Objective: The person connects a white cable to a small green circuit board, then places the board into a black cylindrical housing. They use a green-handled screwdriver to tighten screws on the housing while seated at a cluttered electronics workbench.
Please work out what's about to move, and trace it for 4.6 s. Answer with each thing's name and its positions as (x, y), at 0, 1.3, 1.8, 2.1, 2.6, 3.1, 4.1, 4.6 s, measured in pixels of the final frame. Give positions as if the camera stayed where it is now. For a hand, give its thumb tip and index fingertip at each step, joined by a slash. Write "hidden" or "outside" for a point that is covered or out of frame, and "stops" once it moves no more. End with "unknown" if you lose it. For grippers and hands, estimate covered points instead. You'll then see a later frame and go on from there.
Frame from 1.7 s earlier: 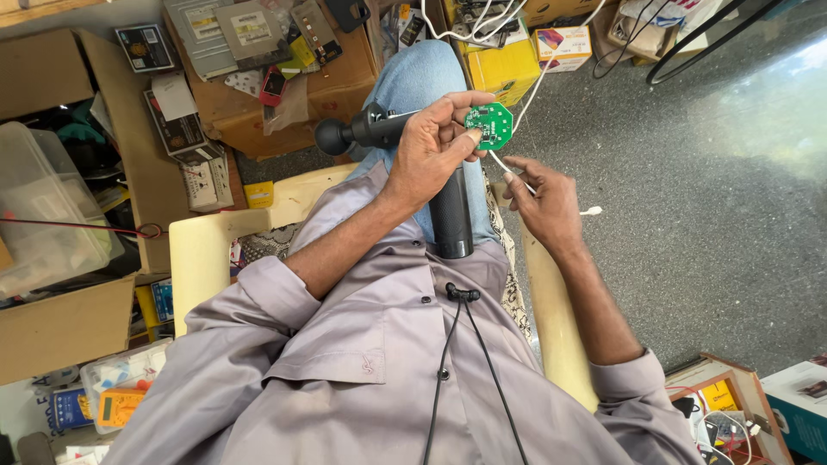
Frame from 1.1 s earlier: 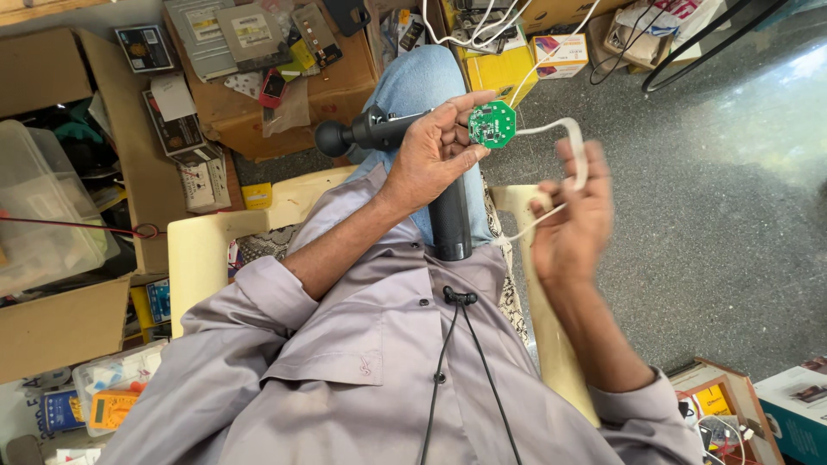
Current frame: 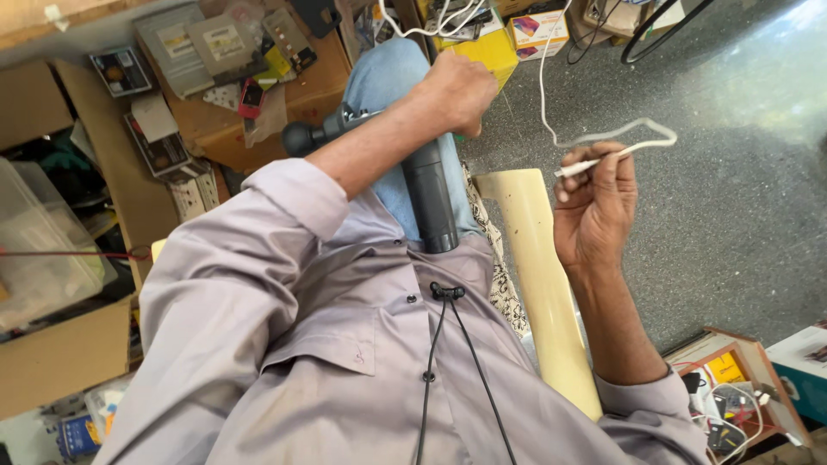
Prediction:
white charging cable: (642, 124) (559, 116) (564, 114) (562, 116) (560, 121) (558, 127) (551, 149) (548, 153)
left hand: (464, 130)/(465, 108) (478, 143)/(483, 89) (481, 142)/(491, 88) (483, 139)/(484, 86) (481, 138)/(485, 86) (480, 138)/(482, 92) (457, 138)/(471, 115) (455, 147)/(470, 127)
right hand: (612, 157)/(598, 153) (493, 116)/(500, 105) (499, 117)/(508, 106) (498, 117)/(508, 105) (498, 119)/(509, 108) (493, 123)/(505, 114) (485, 139)/(494, 128) (483, 143)/(491, 133)

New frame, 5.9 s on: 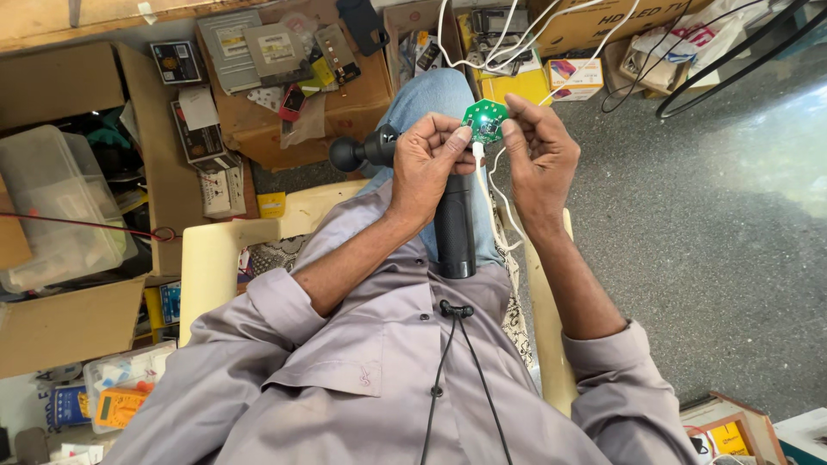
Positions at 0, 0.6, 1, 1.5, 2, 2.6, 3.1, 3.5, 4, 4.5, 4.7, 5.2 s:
white charging cable: (495, 226) (503, 224) (505, 212) (510, 215) (496, 192) (560, 86) (496, 189) (500, 190) (505, 201) stops
left hand: (465, 132)/(467, 131) (468, 135)/(467, 120) (466, 131)/(460, 104) unknown
right hand: (507, 125)/(511, 100) (496, 155)/(505, 104) (485, 148)/(512, 99) (493, 148)/(513, 101) (490, 150)/(511, 113) (482, 145)/(501, 108) stops

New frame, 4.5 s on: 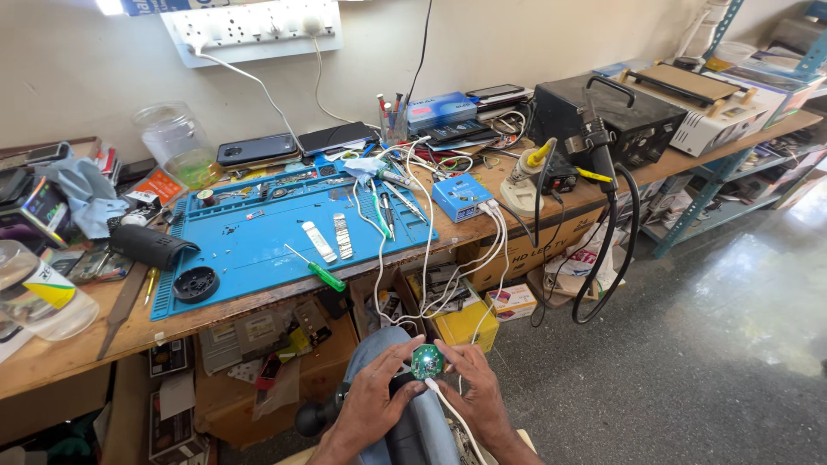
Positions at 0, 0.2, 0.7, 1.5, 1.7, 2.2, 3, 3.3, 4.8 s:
small green circuit board: (428, 362) (426, 362) (424, 363) (426, 364) (426, 363) (425, 363) (438, 359) (441, 357) (444, 368)
white charging cable: (465, 428) (465, 427) (464, 433) (468, 439) (468, 435) (468, 435) (505, 400) (511, 384) (495, 399)
left hand: (425, 387)/(423, 340) (424, 384)/(424, 339) (423, 384)/(420, 341) (421, 387)/(418, 340) (423, 387)/(418, 339) (425, 388)/(418, 340) (399, 395)/(390, 343) (411, 396)/(404, 347) (446, 395)/(446, 343)
right hand: (431, 386)/(436, 341) (431, 386)/(436, 340) (430, 387)/(434, 342) (437, 387)/(438, 343) (436, 388)/(440, 339) (433, 390)/(437, 341) (441, 384)/(441, 345) (445, 378)/(444, 345) (470, 397)/(467, 380)

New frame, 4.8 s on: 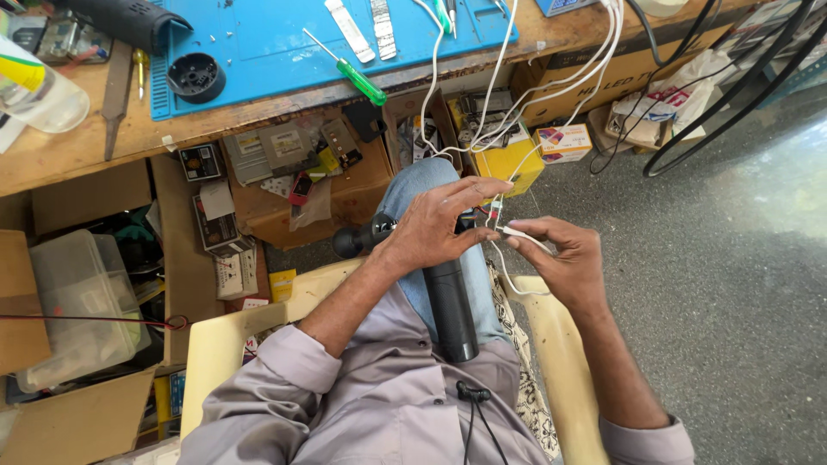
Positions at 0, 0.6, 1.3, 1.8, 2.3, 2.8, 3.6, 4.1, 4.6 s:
small green circuit board: (496, 212) (501, 217) (499, 225) (500, 228) (501, 226) (512, 249) (498, 254) stops
white charging cable: (543, 248) (545, 275) (550, 246) (549, 246) (542, 293) (519, 315) (498, 332) (497, 300) (505, 310)
left hand: (493, 240)/(505, 185) (495, 246)/(514, 195) (498, 252)/(508, 204) (499, 258)/(509, 206) (496, 252)/(519, 203) (478, 276)/(475, 251) (471, 261)/(473, 253) (468, 260)/(466, 249) (470, 268)/(467, 250)
right hand: (515, 242)/(515, 226) (528, 230)/(522, 221) (520, 240)/(523, 223) (520, 242)/(524, 225) (527, 244)/(528, 230) (519, 284)/(519, 271) (511, 259)/(516, 239) (513, 264)/(516, 253) (511, 258)/(515, 244)

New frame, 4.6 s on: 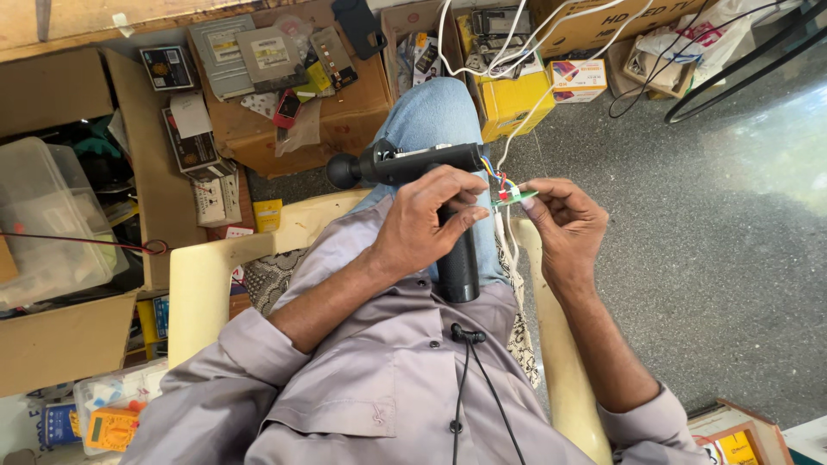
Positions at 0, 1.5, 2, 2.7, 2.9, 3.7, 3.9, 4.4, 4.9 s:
small green circuit board: (514, 198) (508, 180) stops
left hand: (482, 208)/(481, 188) (485, 185)/(487, 188) (485, 187)/(488, 188) (491, 183)/(492, 186) stops
right hand: (522, 201)/(528, 186) (502, 193)/(507, 176) (503, 191)/(505, 178) stops

